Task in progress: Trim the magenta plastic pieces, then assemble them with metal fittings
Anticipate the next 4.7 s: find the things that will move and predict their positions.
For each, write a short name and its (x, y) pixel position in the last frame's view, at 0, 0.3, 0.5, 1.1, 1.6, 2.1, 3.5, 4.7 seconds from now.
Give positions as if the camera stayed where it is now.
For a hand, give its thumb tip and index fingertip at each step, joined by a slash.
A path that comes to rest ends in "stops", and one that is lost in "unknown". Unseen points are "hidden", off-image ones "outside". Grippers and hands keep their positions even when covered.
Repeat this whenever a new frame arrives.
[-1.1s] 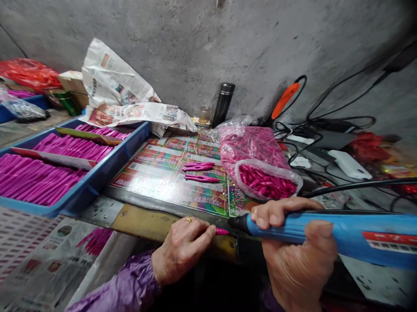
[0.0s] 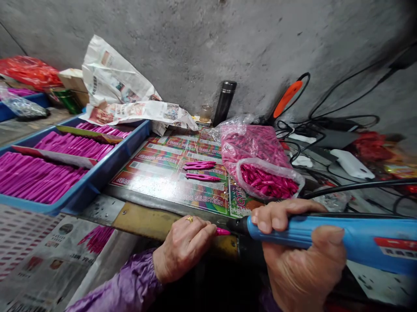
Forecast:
blue electric rotary tool: (339, 237) (346, 239) (348, 241) (356, 243) (358, 248) (366, 255) (363, 254) (354, 250)
right hand: (334, 223)/(295, 215) (357, 230)/(299, 218) (360, 233)/(300, 220) (368, 233)/(307, 219) (373, 238)/(309, 220) (384, 247)/(312, 225) (383, 243)/(311, 223) (381, 246)/(304, 222)

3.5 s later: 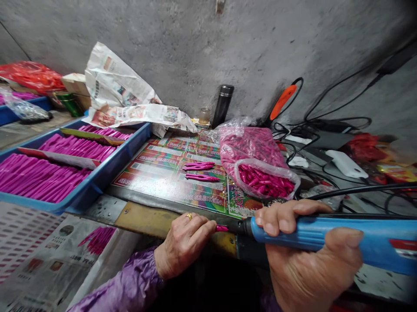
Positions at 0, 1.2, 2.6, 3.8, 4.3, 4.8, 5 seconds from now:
blue electric rotary tool: (344, 238) (337, 236) (361, 262) (288, 266) (269, 264) (260, 256) (250, 250)
magenta plastic piece: (217, 228) (214, 227) (212, 231) (164, 287) (167, 280) (166, 279) (169, 264)
left hand: (209, 229)/(217, 227) (209, 229)/(214, 230) (209, 227)/(215, 224) (198, 252)/(196, 256) (200, 248)/(194, 256) stops
right hand: (358, 227)/(301, 214) (357, 229)/(295, 215) (407, 266)/(312, 231) (261, 260)/(243, 239) (245, 254)/(232, 237) (238, 249)/(227, 234) (220, 246)/(218, 232)

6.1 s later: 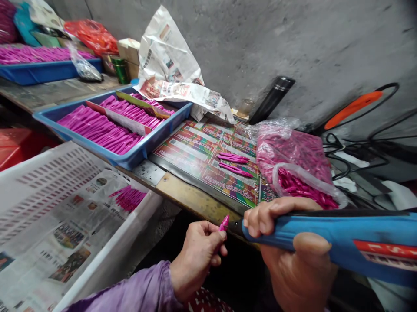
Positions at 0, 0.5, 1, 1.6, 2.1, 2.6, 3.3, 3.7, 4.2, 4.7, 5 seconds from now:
blue electric rotary tool: (336, 239) (325, 231) (315, 216) (405, 267) outside outside outside (413, 228) outside outside outside
magenta plastic piece: (222, 229) (222, 228) (221, 226) (212, 219) (190, 159) (181, 156) stops
magenta plastic piece: (235, 170) (235, 170) (235, 170) (235, 170) (235, 170) (245, 173) (238, 175) (237, 185) (252, 215) (251, 218) (248, 218)
left hand: (229, 232)/(222, 236) (228, 231)/(223, 237) (231, 231)/(223, 239) (214, 217)/(212, 223) (189, 158)/(189, 161) (244, 171)/(239, 174) (241, 178)/(242, 178) (244, 189)/(243, 189) (248, 214)/(245, 219) (245, 217)/(244, 224) (241, 218)/(243, 224)
right hand: (314, 233)/(280, 212) (296, 235)/(270, 216) (268, 217)/(253, 206) (405, 260)/(330, 228) (368, 233)/(333, 220) (375, 227)/(345, 216) (364, 206)/(342, 202) (357, 201)/(336, 199) outside/(362, 215) outside/(370, 221) outside/(370, 221)

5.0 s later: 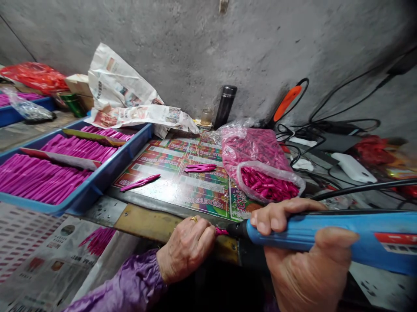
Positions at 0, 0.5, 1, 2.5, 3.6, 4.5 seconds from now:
blue electric rotary tool: (340, 235) (350, 243) (360, 251) (379, 264) (374, 266) (392, 289)
left hand: (211, 233)/(214, 239) (212, 233)/(220, 224) (213, 233)/(220, 227) (210, 235)/(221, 228) (210, 235)/(218, 234) (210, 235)/(216, 233)
right hand: (353, 227)/(292, 214) (358, 238)/(293, 217) (366, 243)/(299, 221) (376, 254)/(307, 228) (371, 254)/(304, 228) (388, 275)/(310, 238)

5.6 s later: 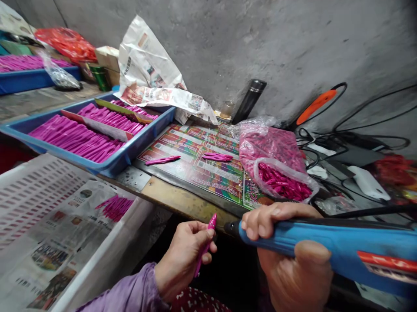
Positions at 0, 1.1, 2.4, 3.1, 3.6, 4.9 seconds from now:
blue electric rotary tool: (337, 246) (297, 222) hidden (334, 242) (362, 232) (377, 217)
magenta plastic piece: (205, 244) (211, 229) (212, 226) (186, 186) (160, 165) (160, 165)
left hand: (223, 229)/(212, 233) (223, 229)/(213, 236) (217, 232)/(213, 236) (183, 188)/(182, 193) (197, 160)/(198, 161) unknown
right hand: (315, 236)/(282, 221) (265, 218)/(250, 212) unknown

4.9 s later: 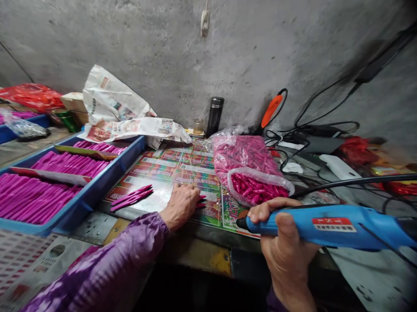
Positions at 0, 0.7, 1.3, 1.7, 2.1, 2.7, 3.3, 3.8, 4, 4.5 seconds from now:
blue electric rotary tool: (326, 225) (328, 227) (329, 251) (317, 254) (322, 255) (334, 244) (320, 225) (329, 231) (332, 244) (335, 263)
magenta plastic piece: hidden (198, 208) (216, 243) (212, 245) (216, 244) (217, 245) (218, 245) (217, 247) (216, 247) (212, 246)
right hand: (278, 209)/(274, 207) (284, 209)/(277, 207) (340, 245)/(288, 226) (353, 259)/(286, 231) (350, 260)/(286, 231) (317, 231)/(286, 221) (280, 209)/(272, 206) (287, 212)/(274, 208) (317, 231)/(283, 220) (360, 267)/(287, 237)

